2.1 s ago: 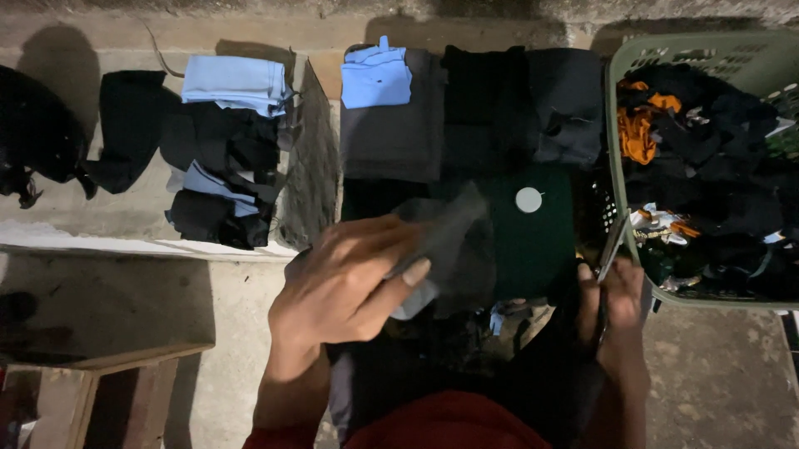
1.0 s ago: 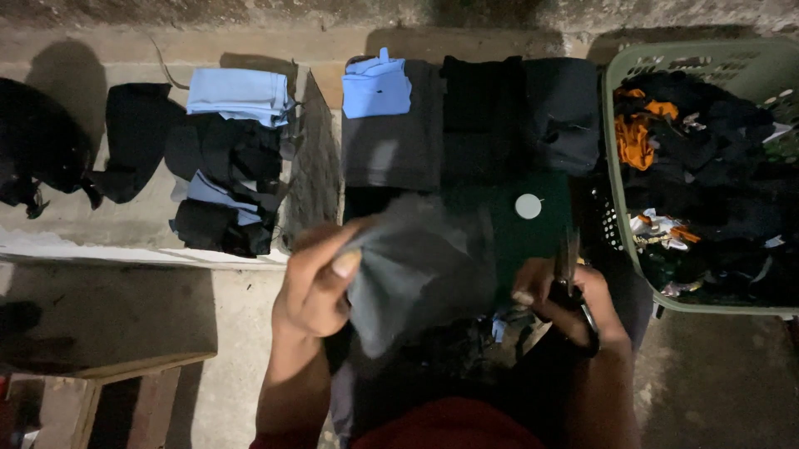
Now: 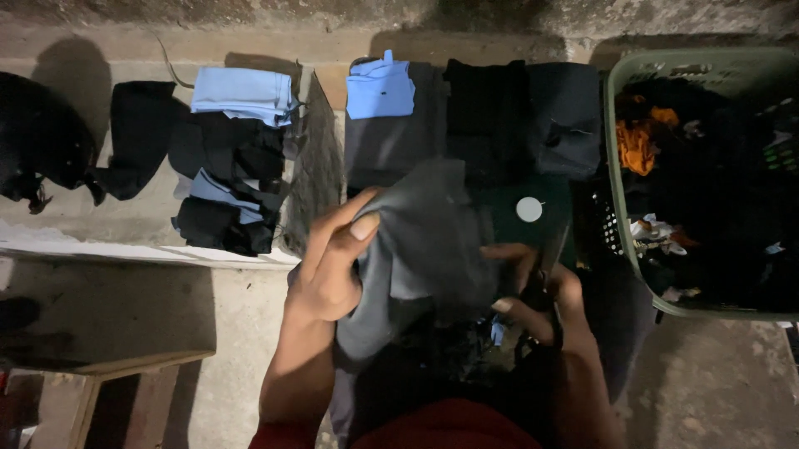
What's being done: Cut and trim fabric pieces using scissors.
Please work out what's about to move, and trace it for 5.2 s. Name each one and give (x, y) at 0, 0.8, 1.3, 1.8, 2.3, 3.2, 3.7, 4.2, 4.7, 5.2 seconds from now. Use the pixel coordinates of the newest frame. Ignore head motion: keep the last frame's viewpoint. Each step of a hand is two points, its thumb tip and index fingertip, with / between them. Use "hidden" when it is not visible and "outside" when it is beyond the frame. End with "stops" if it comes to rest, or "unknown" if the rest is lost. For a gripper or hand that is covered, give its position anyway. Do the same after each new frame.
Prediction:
black-handled scissors: (547, 274) (544, 256) (533, 265) (544, 263) (533, 281) (498, 298) stops
dark gray fabric piece: (412, 256) (439, 259) (435, 242) (417, 228) (429, 222) (447, 220) stops
left hand: (368, 223)/(393, 199) (433, 252)/(427, 258) (450, 274)/(445, 226) (451, 264)/(411, 176) (462, 265)/(429, 169) (478, 266)/(435, 157) (478, 267)/(440, 164) (478, 269)/(436, 159) (479, 270)/(444, 165) (480, 270)/(450, 173)
right hand: (488, 296)/(512, 292) (489, 267)/(514, 282) (479, 277)/(499, 293) (537, 263)/(505, 253) (524, 300)/(526, 268) (492, 307)/(466, 255) (491, 313)/(464, 282) (485, 311)/(473, 310) (484, 316)/(479, 319) (484, 312)/(484, 323)

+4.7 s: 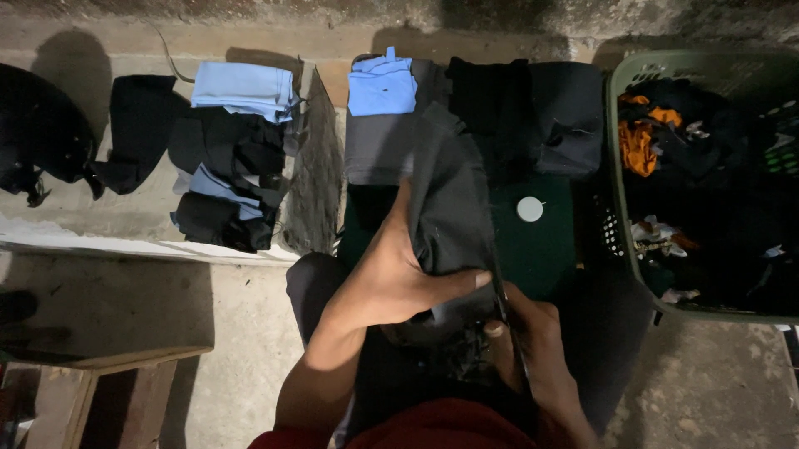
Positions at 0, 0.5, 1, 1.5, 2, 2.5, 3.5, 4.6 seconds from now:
dark gray fabric piece: (452, 222) (453, 223) (454, 223) (458, 224) (462, 227) (466, 233) (470, 234) (473, 236)
left hand: (483, 275)/(449, 168) (484, 275)/(455, 175) (485, 274)/(454, 176) (487, 280)/(449, 159) (488, 284)/(451, 163) (492, 292)/(472, 197) (495, 296)/(475, 195) (497, 304)/(483, 208)
right hand: (487, 321)/(481, 323) (486, 316)/(486, 326) (484, 316)/(485, 325) (485, 322)/(475, 290) (501, 342)/(464, 276) (495, 337)/(468, 296) (497, 312)/(484, 293) (509, 335)/(478, 313)

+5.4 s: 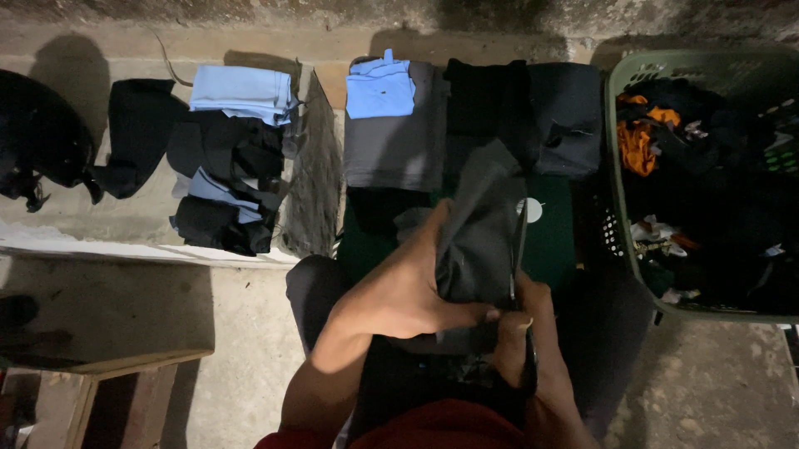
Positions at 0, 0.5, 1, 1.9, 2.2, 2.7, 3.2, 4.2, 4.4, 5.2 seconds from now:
black-handled scissors: (514, 287) (516, 285) (517, 282) (521, 284) (557, 276) (577, 282) (566, 293) (512, 311) stops
dark gray fabric piece: (479, 247) (480, 247) (480, 247) (477, 250) (474, 249) (471, 250) (454, 256) (461, 267) (465, 271) (470, 272)
left hand: (493, 316)/(479, 220) (496, 314)/(482, 234) (505, 314)/(485, 241) (496, 318)/(486, 224) (493, 314)/(483, 221) (472, 258)/(463, 259) (458, 236)/(448, 223) (473, 242)/(462, 237) (479, 248)/(462, 244) (482, 249)/(447, 270)
right hand: (501, 295)/(488, 312) (496, 296)/(503, 278) (506, 298)/(494, 302) (490, 304)/(499, 298) (529, 291)/(507, 259) (498, 276)/(518, 257) (489, 291)/(512, 270) (501, 352)/(513, 294) (495, 305)/(497, 302) (502, 324)/(479, 295)

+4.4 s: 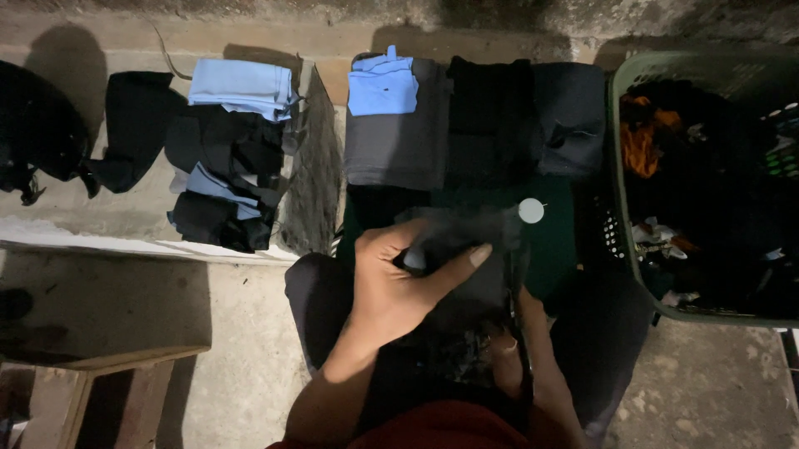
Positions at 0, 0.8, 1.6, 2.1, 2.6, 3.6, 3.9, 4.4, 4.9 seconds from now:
black-handled scissors: (513, 309) (516, 311) (519, 312) (520, 309) (519, 306) (512, 305) (512, 301) (513, 297) (514, 290)
left hand: (483, 249)/(466, 245) (486, 251)/(451, 272) (487, 254)/(458, 270) (485, 254)/(450, 274) (487, 256)/(435, 283) (486, 245)/(473, 225) stops
right hand: (495, 304)/(497, 302) (504, 325)/(480, 296) (500, 338)/(484, 318) (493, 304)/(497, 297) (486, 302)/(488, 314) (504, 341)/(470, 273) (514, 329)/(472, 307) (505, 316)/(484, 311) (483, 307)/(490, 313)

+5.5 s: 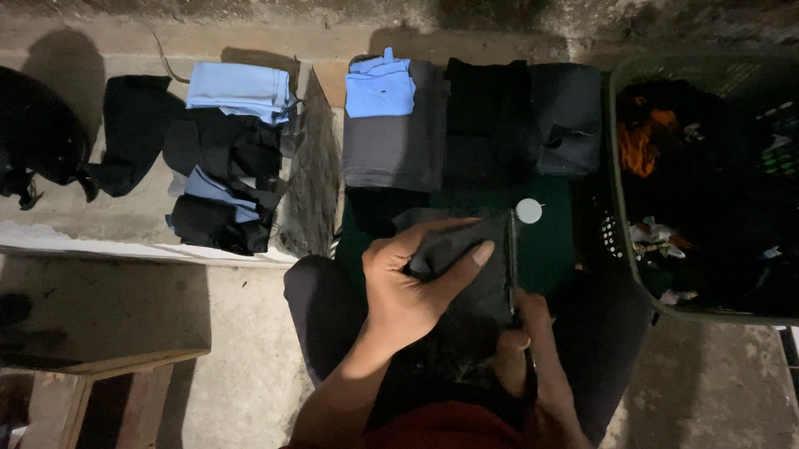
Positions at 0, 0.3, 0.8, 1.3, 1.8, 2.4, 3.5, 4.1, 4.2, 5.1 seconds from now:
black-handled scissors: (513, 299) (512, 299) (511, 293) (539, 290) (515, 262) (454, 217) (537, 223) (541, 234) (549, 233) (567, 221)
dark gray fabric piece: (474, 284) (476, 284) (474, 287) (464, 273) (416, 234) (406, 219) (365, 211) (448, 288) (451, 287) (417, 296)
left hand: (485, 248)/(474, 224) (486, 251)/(476, 226) (486, 254)/(476, 230) (472, 242)/(460, 227) (423, 198)/(406, 194) (404, 180)/(388, 184) (258, 135)/(271, 148) (467, 265)/(464, 231) (465, 255)/(461, 263) (449, 290)/(423, 255)
right hand: (509, 324)/(499, 324) (506, 341)/(485, 331) (497, 309)/(514, 307) (511, 302)/(522, 284) (451, 292)/(468, 248) (414, 267)/(440, 245) (473, 260)/(493, 219) (478, 249)/(492, 223) (486, 245)/(499, 221) (509, 223)/(523, 204)

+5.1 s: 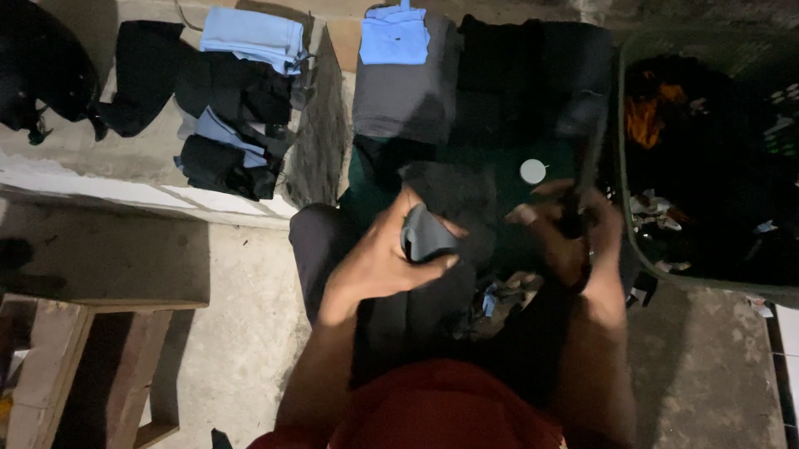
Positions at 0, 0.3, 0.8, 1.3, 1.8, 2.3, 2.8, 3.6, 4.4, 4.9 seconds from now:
black-handled scissors: (583, 200) (638, 172) (565, 204) (545, 217) (549, 209) stops
dark gray fabric piece: (427, 268) (400, 251) (371, 226) (363, 240) (387, 244) (376, 225) (383, 228) (368, 246) (442, 255) (435, 263)
left hand: (459, 264)/(436, 228) (424, 238)/(383, 206) (371, 204)/(335, 193) (378, 238)/(324, 216) (392, 251)/(334, 213) (372, 217)/(306, 192) (360, 210)/(285, 188) (360, 224)/(294, 196) (426, 239)/(458, 199) (449, 223)/(440, 237)
right hand: (522, 203)/(537, 186) (583, 166)/(604, 154) (538, 193)/(548, 219) (541, 224)/(551, 235) (447, 229)/(429, 209) (479, 214)/(470, 228) (506, 195)/(499, 214) (433, 229)/(435, 227) (429, 244)/(440, 221) (451, 242)/(460, 216)

